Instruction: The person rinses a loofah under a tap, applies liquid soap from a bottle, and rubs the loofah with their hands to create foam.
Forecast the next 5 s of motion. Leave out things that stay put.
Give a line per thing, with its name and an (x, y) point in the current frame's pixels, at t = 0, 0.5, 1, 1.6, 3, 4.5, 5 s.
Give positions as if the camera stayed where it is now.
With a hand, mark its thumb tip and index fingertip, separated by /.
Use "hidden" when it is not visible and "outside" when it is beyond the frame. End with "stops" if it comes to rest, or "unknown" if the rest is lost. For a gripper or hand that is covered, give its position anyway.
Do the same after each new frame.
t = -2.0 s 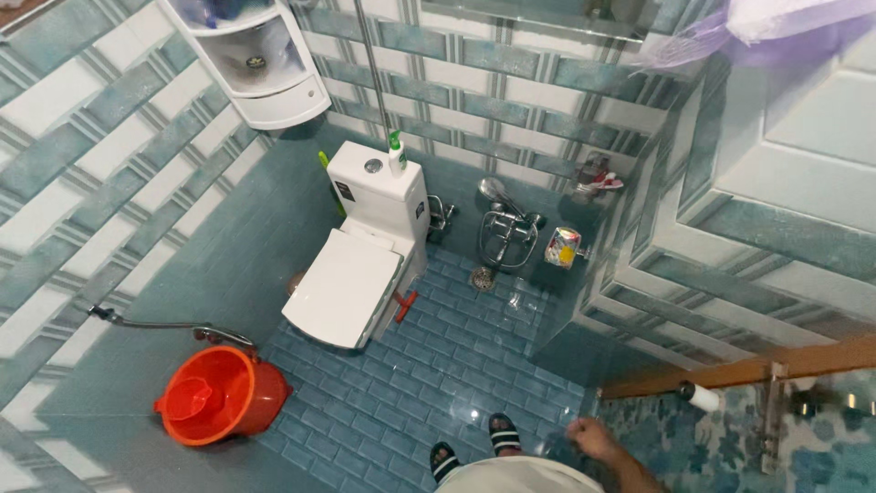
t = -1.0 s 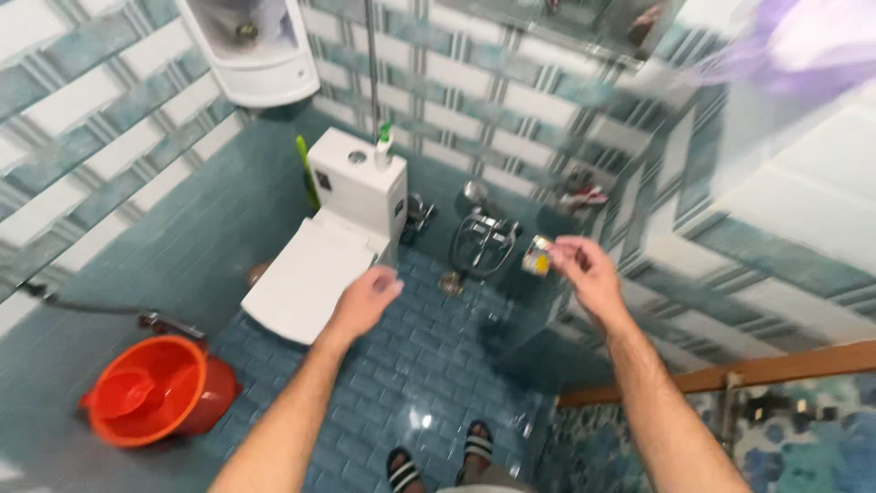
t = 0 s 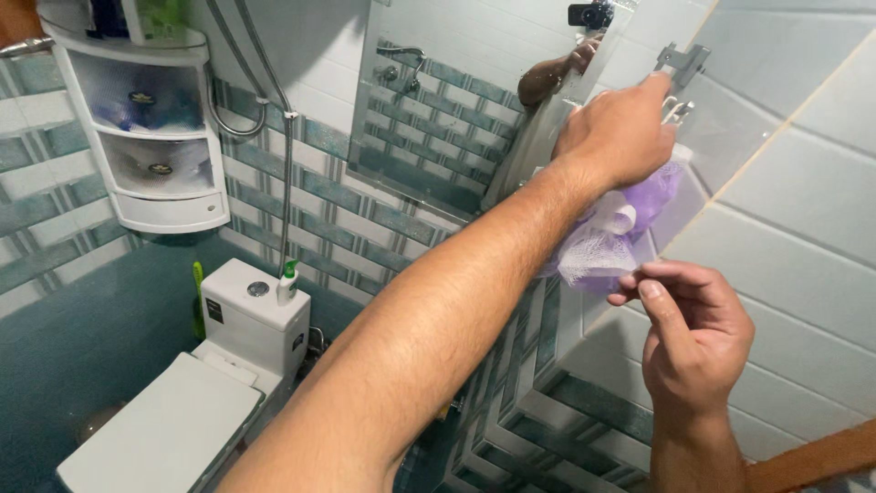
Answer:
purple and white mesh loofah: (623, 219) (612, 207) (604, 208) (531, 237) (539, 188) (588, 203) (563, 204)
left hand: (663, 129)/(657, 100) (652, 109)/(657, 104) (662, 108)/(643, 102) (594, 141)/(585, 141) (559, 45)/(581, 124) (538, 158)/(618, 136) (536, 177)/(592, 148)
right hand: (653, 285)/(652, 271) (666, 303)/(661, 295) (629, 299)/(628, 289) (586, 215)/(597, 203) (500, 165)/(554, 109) (533, 170)/(606, 136) (548, 139)/(576, 122)

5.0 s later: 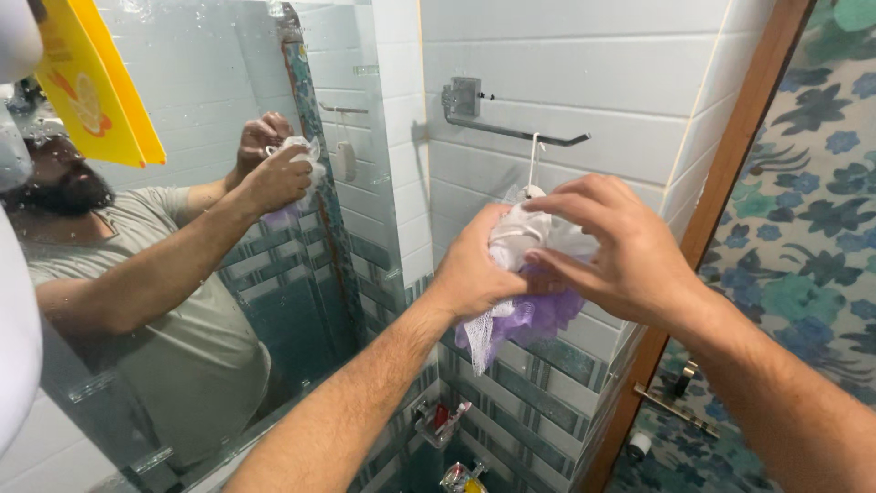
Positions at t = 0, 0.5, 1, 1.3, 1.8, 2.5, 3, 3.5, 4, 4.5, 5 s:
purple and white mesh loofah: (527, 281) (565, 290) (564, 341) (558, 331) (560, 300) (591, 344) (578, 376) (571, 329) (656, 381) (653, 403) (636, 450)
oval pumice stone on a string: (530, 196) (530, 196) (530, 196) (530, 196) (530, 196) (530, 196) (530, 196) (530, 196) (520, 230) (573, 239) (566, 355)
left hand: (556, 286)/(529, 218) (575, 275)/(538, 201) (581, 273)/(574, 236) (583, 322)/(572, 261) (573, 313)/(542, 239) (550, 295)/(534, 267) (605, 359)/(585, 300) (522, 225)/(525, 228) (522, 169)/(513, 176) (592, 160)/(590, 163) (596, 278)/(607, 275)
right hand: (540, 245)/(545, 208) (599, 156)/(592, 165) (565, 191)/(557, 196) (615, 154)/(613, 161) (605, 180)/(640, 133) (573, 225)/(578, 165) (584, 228)/(587, 186) (601, 233)/(616, 219) (685, 277)/(663, 243) (695, 326)/(682, 271) (652, 409)/(654, 337)

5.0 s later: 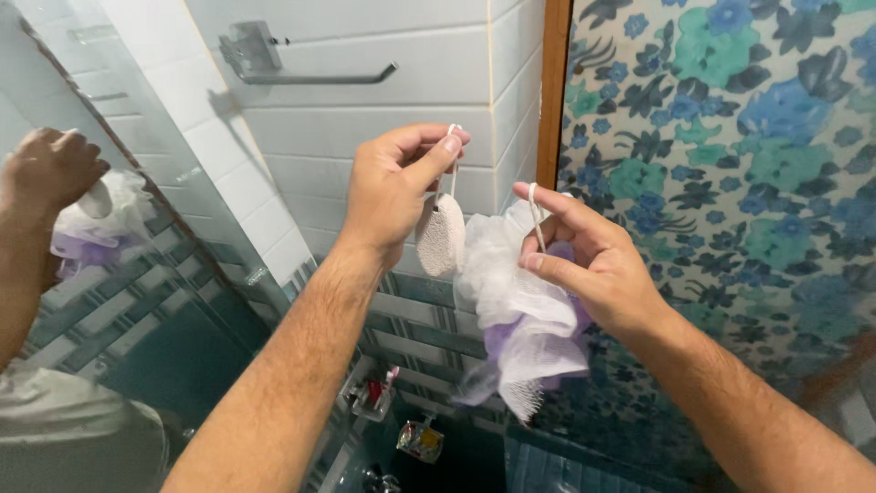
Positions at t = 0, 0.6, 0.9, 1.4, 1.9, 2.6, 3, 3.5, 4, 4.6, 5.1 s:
purple and white mesh loofah: (523, 304) (500, 372) (511, 431) outside outside outside outside outside outside outside outside
oval pumice stone on a string: (441, 236) (444, 381) (443, 454) (454, 484) outside outside outside outside stops
chrome tap knob: hidden hidden (323, 437) (323, 437) (323, 437) outside outside outside stops
left hand: (453, 140)/(464, 135) (454, 340)/(414, 250) (419, 377)/(407, 315) (436, 440)/(433, 414) outside outside outside outside outside outside outside
right hand: (530, 261)/(521, 190) (500, 334)/(502, 241) (490, 379)/(484, 302) (466, 462)/(457, 459) outside outside outside outside outside outside outside

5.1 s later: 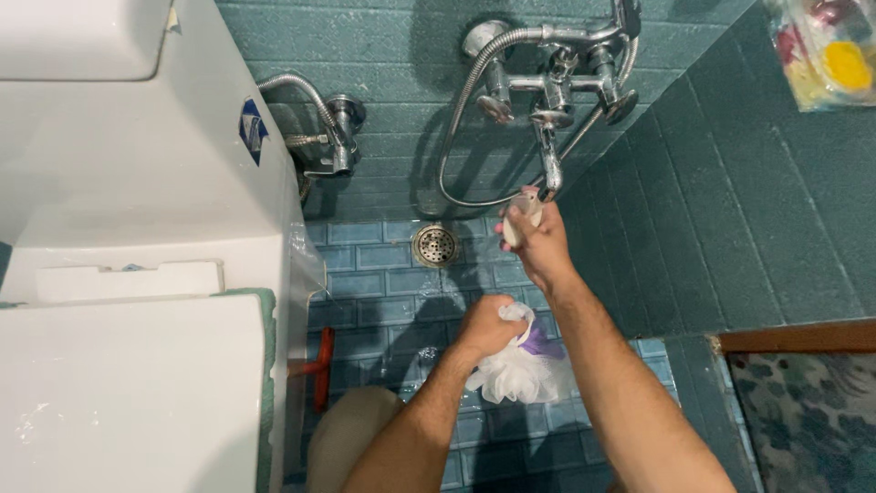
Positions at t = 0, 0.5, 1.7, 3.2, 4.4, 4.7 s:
purple and white mesh loofah: (521, 362) (520, 365) (519, 275) (555, 261) (507, 238) (515, 238)
oval pumice stone on a string: (521, 219) (514, 214) (569, 224) (633, 130) (571, 143) (571, 143)
left hand: (525, 324)/(516, 320) (528, 322)/(520, 320) (501, 237)/(489, 240) (529, 222)/(518, 225) (490, 225)/(467, 206) (531, 225)/(517, 208)
right hand: (514, 208)/(519, 194) (493, 232)/(513, 196) (544, 233)/(554, 211) (589, 168)/(615, 126) (524, 216)/(529, 207) (519, 228)/(523, 215)

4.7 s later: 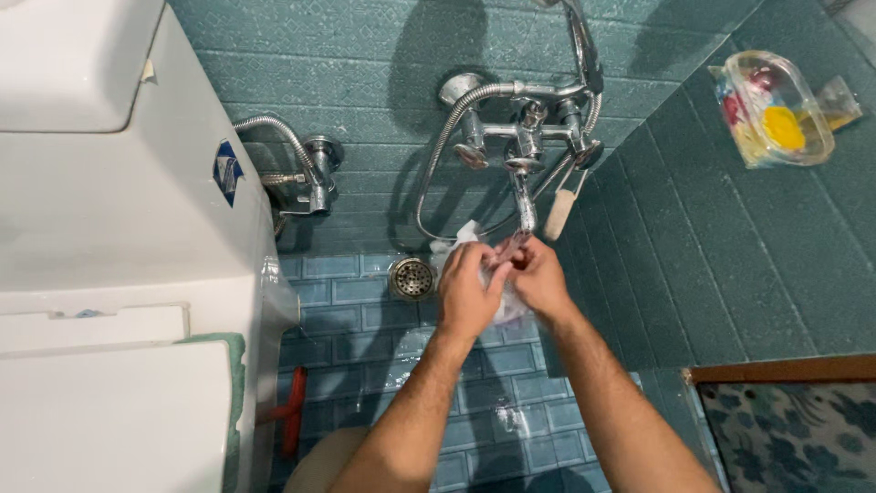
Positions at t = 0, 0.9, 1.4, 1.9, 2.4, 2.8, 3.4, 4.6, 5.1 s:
purple and white mesh loofah: (493, 277) (490, 266) (486, 264) (495, 252) (496, 273) (501, 259) (479, 248) (491, 264) (499, 253)
left hand: (508, 266)/(495, 249) (480, 255)/(478, 236) (461, 248)/(484, 242) (487, 261)/(501, 246) (471, 261)/(497, 248) (488, 262)/(489, 267) (478, 256)/(483, 256) (470, 247)/(486, 249) (486, 241)/(494, 248)
right hand: (497, 266)/(501, 253) (487, 266)/(501, 243) (498, 271)/(497, 250) (502, 252)/(512, 228) (503, 243)/(506, 240) (494, 260)/(506, 245) (482, 254)/(488, 232) (494, 250)/(494, 242) (503, 251)/(506, 242)

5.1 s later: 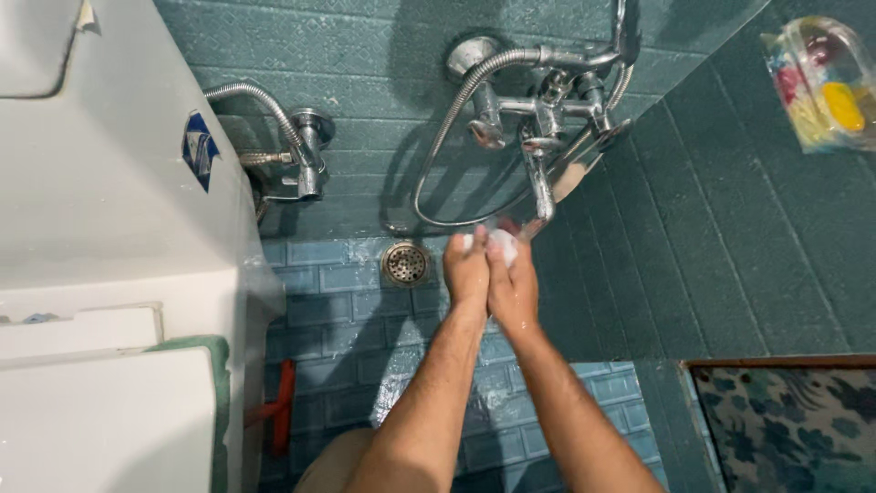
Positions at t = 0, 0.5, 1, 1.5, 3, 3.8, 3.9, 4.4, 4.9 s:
purple and white mesh loofah: (493, 246) (485, 249) (498, 256) (501, 262) (482, 241) (454, 263) (495, 256) (464, 269) (482, 285)
left hand: (478, 233)/(486, 240) (483, 242)/(489, 236) (487, 249)/(493, 242) (486, 248)/(500, 237) (459, 246)/(489, 236) (459, 258)/(481, 246) (465, 275)/(505, 263) (421, 241)/(478, 221) (461, 262)/(476, 264)
right hand: (498, 245)/(500, 235) (489, 246)/(503, 230) (500, 241)/(513, 226) (515, 231)/(510, 222) (481, 242)/(476, 221) (462, 285)/(457, 262) (487, 259)/(480, 239) (466, 265)/(472, 252) (488, 271)/(497, 253)

